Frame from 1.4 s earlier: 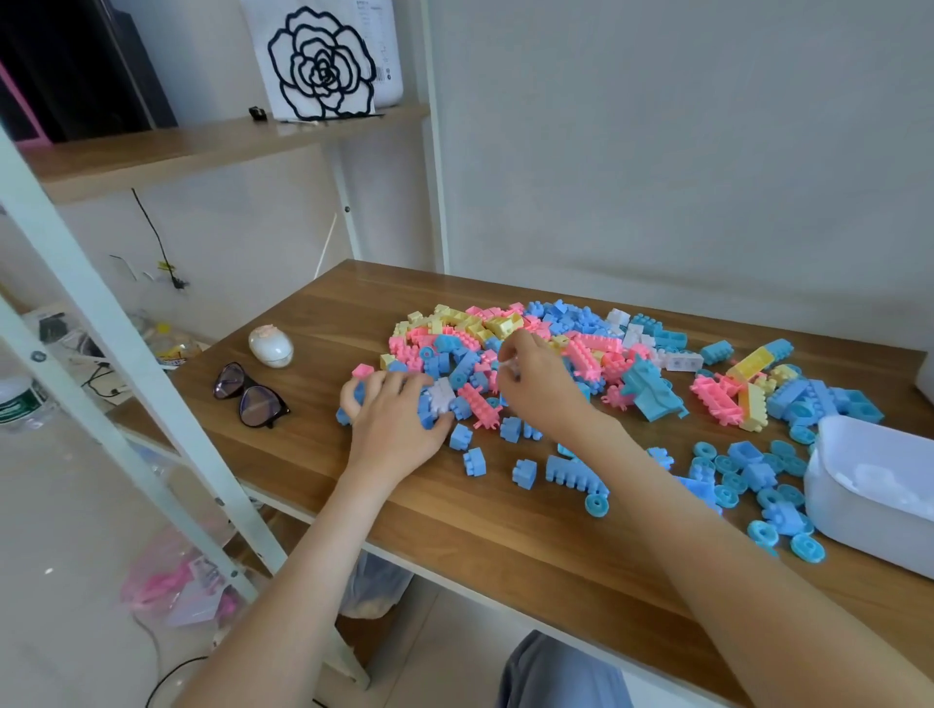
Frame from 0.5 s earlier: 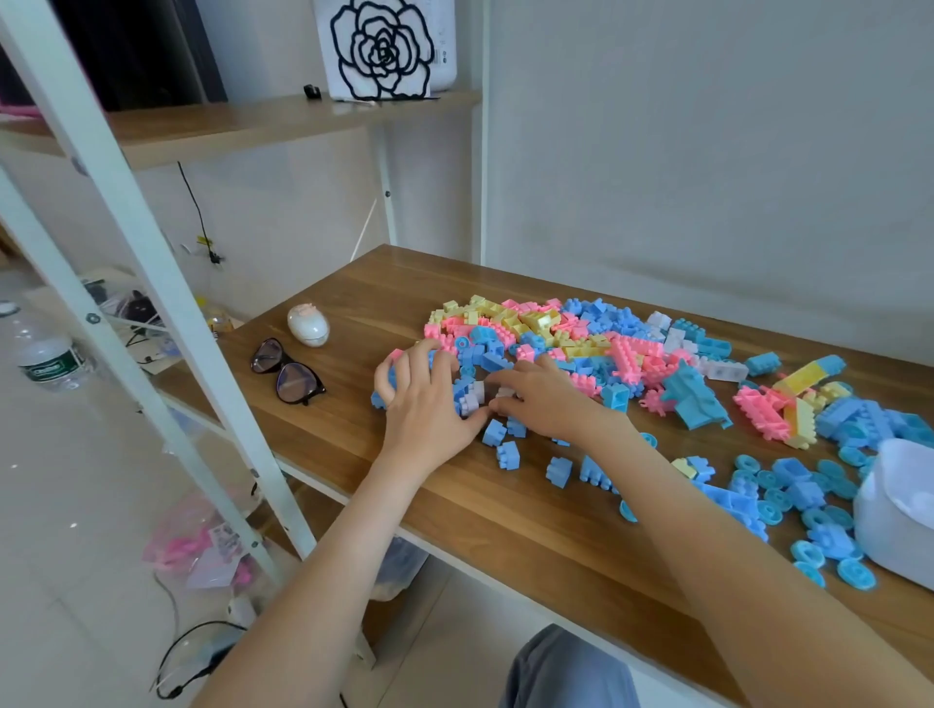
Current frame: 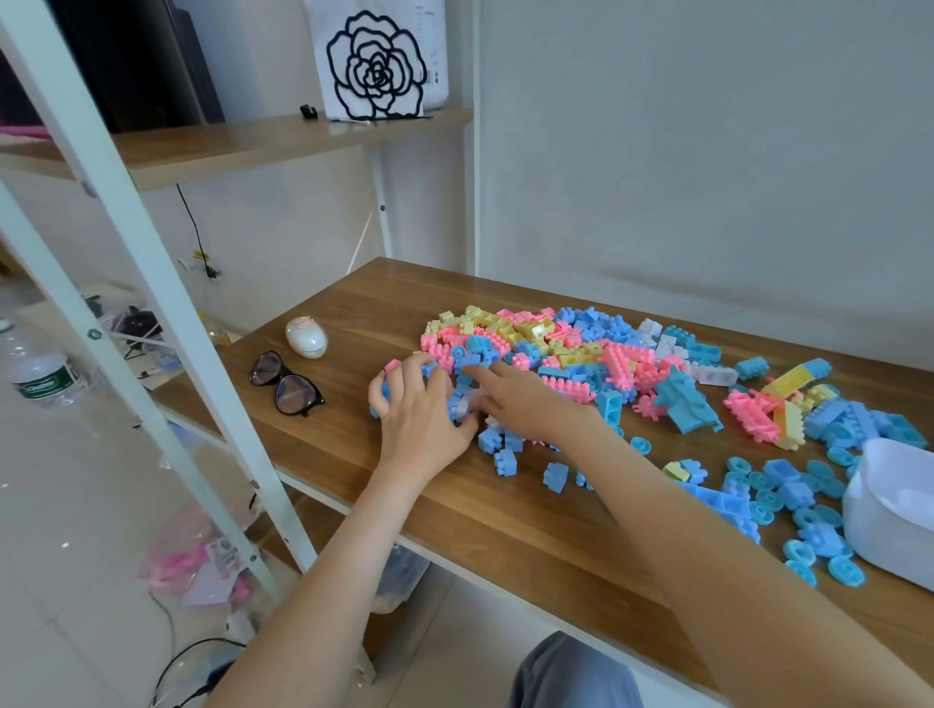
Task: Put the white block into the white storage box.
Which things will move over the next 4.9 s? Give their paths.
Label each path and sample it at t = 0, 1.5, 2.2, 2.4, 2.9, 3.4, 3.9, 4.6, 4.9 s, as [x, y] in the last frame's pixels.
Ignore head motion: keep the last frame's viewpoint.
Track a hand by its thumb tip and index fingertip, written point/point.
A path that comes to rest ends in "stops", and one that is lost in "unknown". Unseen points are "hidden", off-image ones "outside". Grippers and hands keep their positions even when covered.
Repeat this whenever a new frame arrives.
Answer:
small white block: hidden [834, 393] outside hidden hidden hidden hidden hidden hidden
small white block: hidden [498, 429] [498, 429] [495, 426] [488, 418] [684, 406] hidden hidden hidden
left hand: [467, 407]/[443, 395] [703, 384]/[699, 388] [724, 446]/[685, 384] [563, 399]/[538, 373] [512, 408]/[494, 414] [688, 415]/[692, 379] [664, 419]/[663, 406] [599, 383]/[589, 385] [613, 332]/[615, 324]
right hand: [472, 392]/[464, 364] [842, 383]/[839, 398] outside [747, 453]/[717, 444] [615, 438]/[591, 418] [671, 400]/[662, 397] [885, 448]/[886, 415] [648, 359]/[633, 368] [733, 340]/[701, 329]

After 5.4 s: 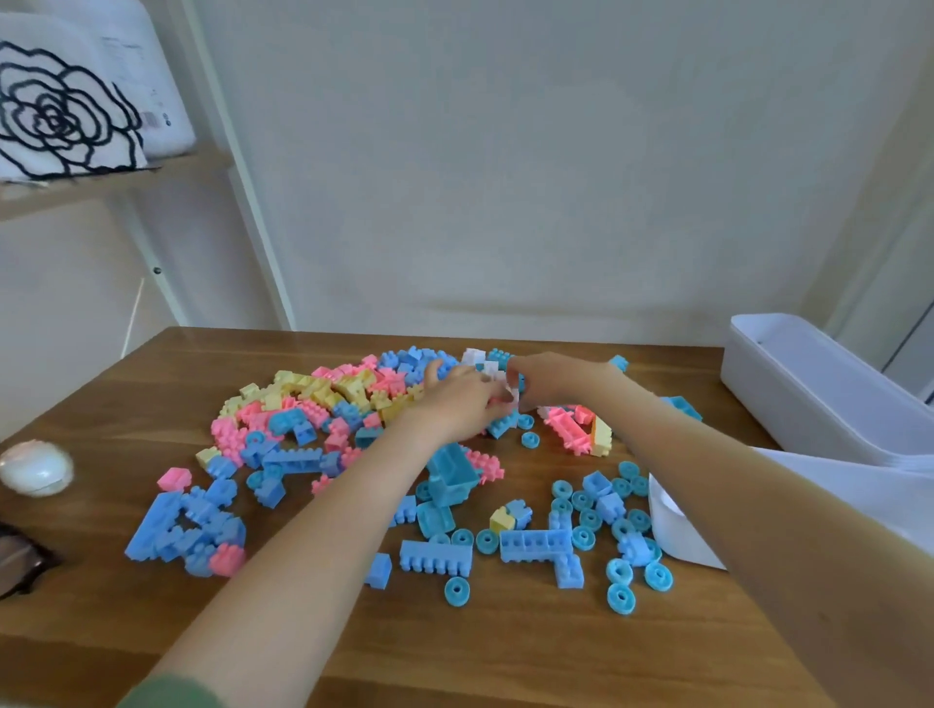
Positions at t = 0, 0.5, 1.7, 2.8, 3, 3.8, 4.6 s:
white storage box: [832, 496] [832, 496] [832, 496] [832, 496] [832, 496] [832, 496] [786, 522]
left hand: [512, 396]/[512, 398] [490, 401]/[479, 420] [499, 426]/[478, 423] [785, 476]/[746, 454] [785, 481]/[763, 449] [700, 449]/[714, 441] [685, 465]/[694, 464]
right hand: [519, 406]/[510, 386] [511, 405]/[517, 404] [506, 393]/[511, 367] [820, 475]/[813, 474] [844, 489]/[785, 465] outside/[880, 477] [916, 518]/[878, 509]

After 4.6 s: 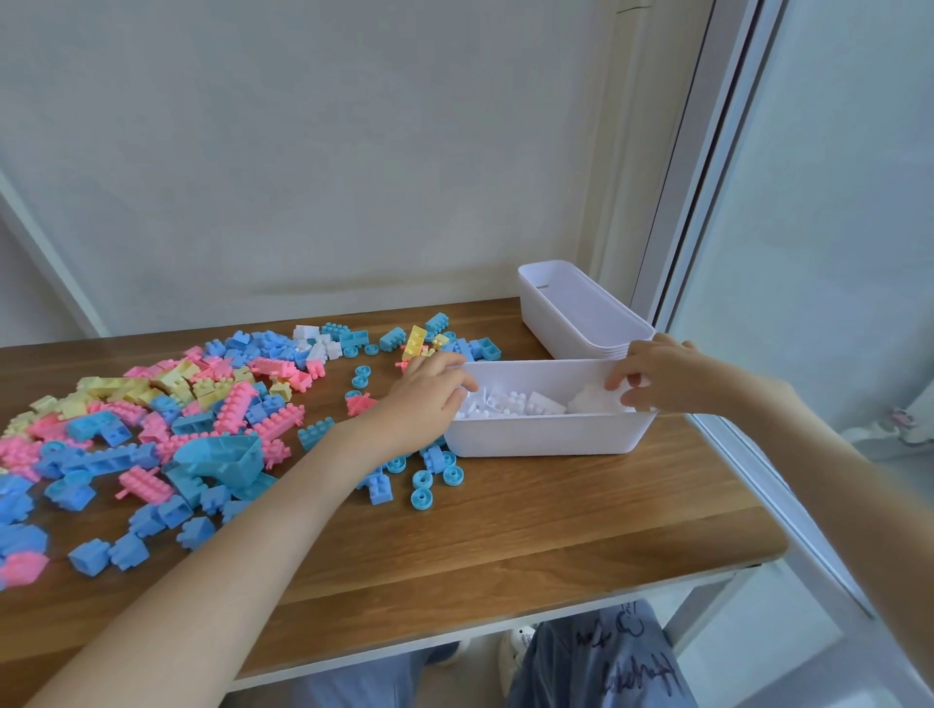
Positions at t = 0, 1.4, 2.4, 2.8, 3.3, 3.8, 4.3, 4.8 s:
white storage box: [549, 413] [520, 429] stops
handful of white blocks: [306, 336] [306, 336] [303, 327] [308, 342] [250, 330] [258, 341] [248, 328] [275, 349]
handful of white blocks: [325, 349] [325, 349] [325, 349] [326, 357] [331, 363] [304, 349] [320, 330] [328, 349]
left hand: [463, 382]/[478, 383] [377, 368]/[388, 364] [315, 337]/[313, 303] [309, 343]/[306, 339] [262, 335]/[237, 334] [276, 346]/[248, 341] [270, 324]/[237, 344] [288, 362]/[296, 353]
right hand: [621, 388]/[603, 389] [453, 354]/[458, 358] [328, 359]/[303, 317] [326, 354]/[310, 336] [333, 357]/[319, 356] [305, 346]/[305, 344] [304, 312]/[297, 321] [295, 338]/[296, 354]

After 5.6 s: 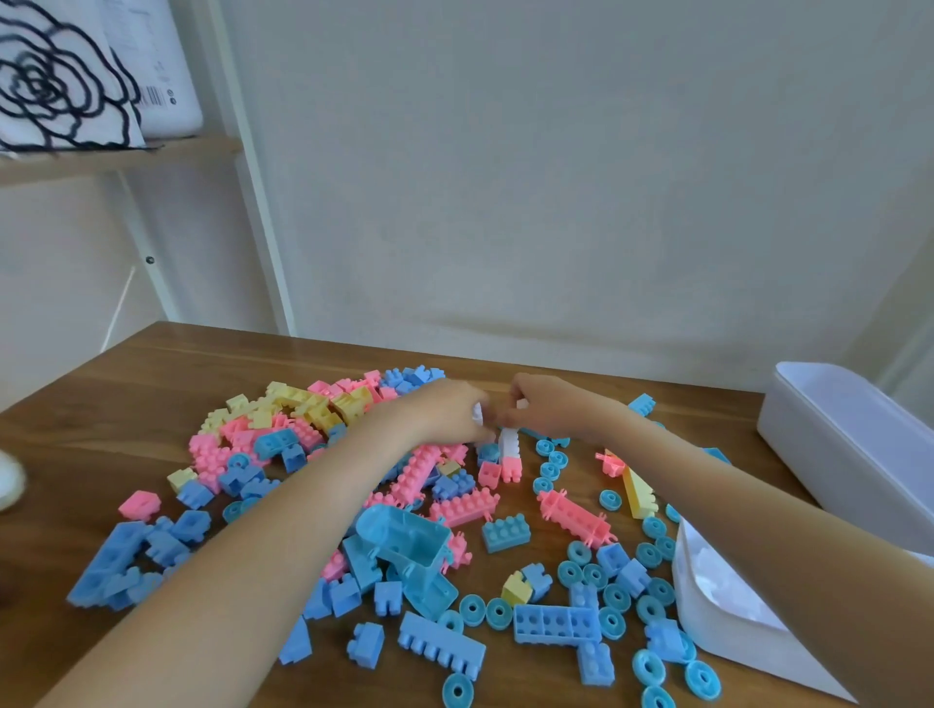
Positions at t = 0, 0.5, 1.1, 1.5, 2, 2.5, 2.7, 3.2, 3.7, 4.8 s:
white storage box: [752, 613] [752, 613] [752, 613] [752, 613] [752, 613] [752, 613] [752, 613] [752, 613] [752, 613] [837, 587]
handful of white blocks: [477, 413] [482, 415] [655, 475] [717, 513] [773, 543] hidden hidden hidden hidden hidden
handful of white blocks: [520, 406] [519, 434] [744, 469] [747, 525] hidden hidden hidden hidden hidden hidden
left hand: [492, 431]/[488, 427] [501, 436]/[488, 430] [680, 489]/[655, 494] [738, 518]/[724, 508] [824, 583]/[780, 543] [800, 569]/[791, 585] [784, 561]/[786, 567] [562, 578]/[587, 538] [699, 581]/[692, 542] [727, 531]/[681, 453]
right hand: [491, 414]/[511, 409] [509, 455]/[512, 446] [710, 496]/[707, 481] [730, 536]/[734, 518] [856, 566]/[813, 509] [868, 622]/[807, 582] [813, 617]/[790, 543] outside [834, 607]/[817, 543] outside

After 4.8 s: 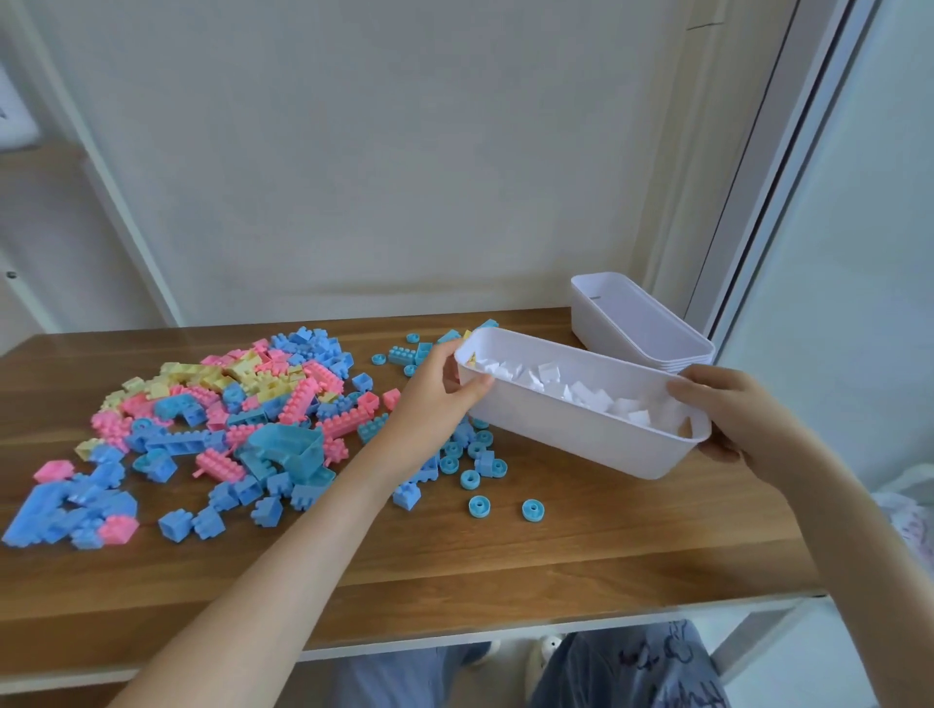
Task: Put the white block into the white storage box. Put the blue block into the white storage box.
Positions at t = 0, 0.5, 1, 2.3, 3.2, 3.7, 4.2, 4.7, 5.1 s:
white storage box: [579, 401] [557, 330] [594, 322] [580, 359] [520, 354] [567, 347] [557, 327] stops
white storage box: [638, 321] [638, 321] [638, 321] [638, 321] [629, 320] [645, 328] [647, 309] [647, 305] [638, 279]
left hand: [489, 371]/[470, 335] [461, 357]/[461, 338] [591, 357]/[574, 349] [517, 416]/[521, 394] [523, 370]/[520, 362] [572, 373]/[580, 383] [659, 366]/[620, 323] [675, 357]/[633, 307] [631, 347]/[628, 330]
right hand: [672, 387]/[665, 407] [647, 369]/[620, 347] [638, 386]/[656, 341] [626, 387]/[641, 363] [657, 345]/[660, 308] [651, 349]/[668, 373] [651, 340]/[670, 357] [674, 323]/[687, 343] [721, 275]/[704, 295]

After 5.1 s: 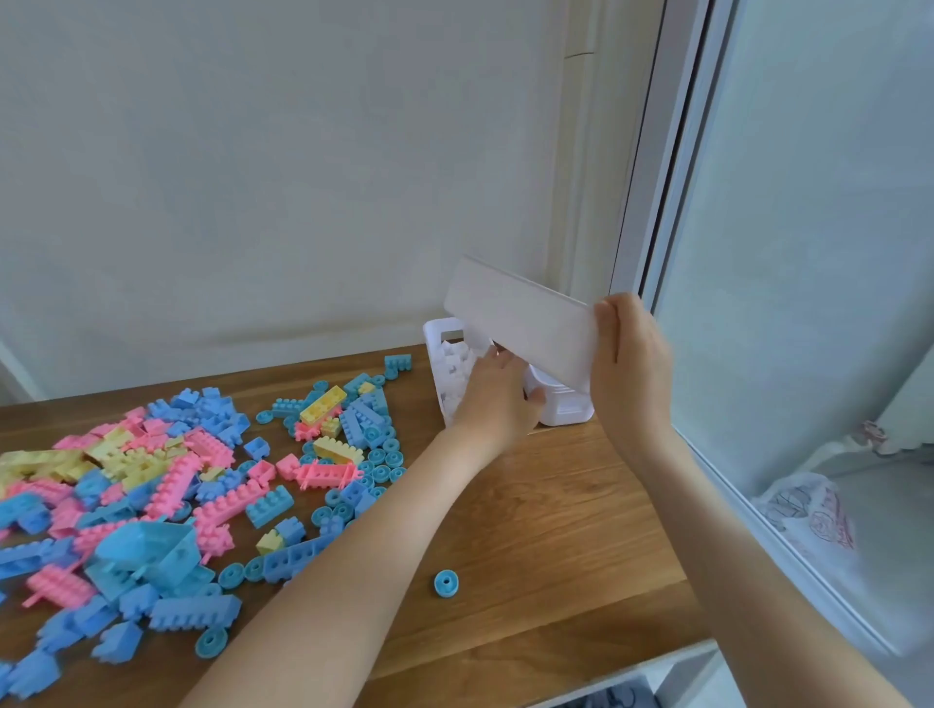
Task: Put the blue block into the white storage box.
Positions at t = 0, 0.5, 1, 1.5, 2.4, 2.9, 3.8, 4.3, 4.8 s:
white storage box: [525, 321] [546, 413] [564, 472] [551, 465] [559, 471] stops
long blue block: [296, 559] [296, 559] [296, 559] [296, 559] [296, 559] [296, 559] [319, 549] [211, 530] [261, 528]
small blue block: hidden hidden hidden hidden hidden hidden hidden [250, 589] [428, 454]
left hand: [540, 382]/[537, 362] [463, 380]/[451, 336] [520, 463]/[503, 471] [506, 459]/[508, 467] [284, 599]/[250, 564] [284, 568]/[276, 573] [301, 577]/[288, 577] [214, 554]/[186, 523] [268, 557]/[251, 517]
right hand: [610, 308]/[597, 329] [662, 345]/[688, 401] [644, 425]/[662, 467] [632, 430]/[653, 468] [364, 573]/[364, 517] [371, 529]/[368, 505] [424, 482]/[419, 449] [248, 603]/[242, 554] [419, 464]/[419, 445]

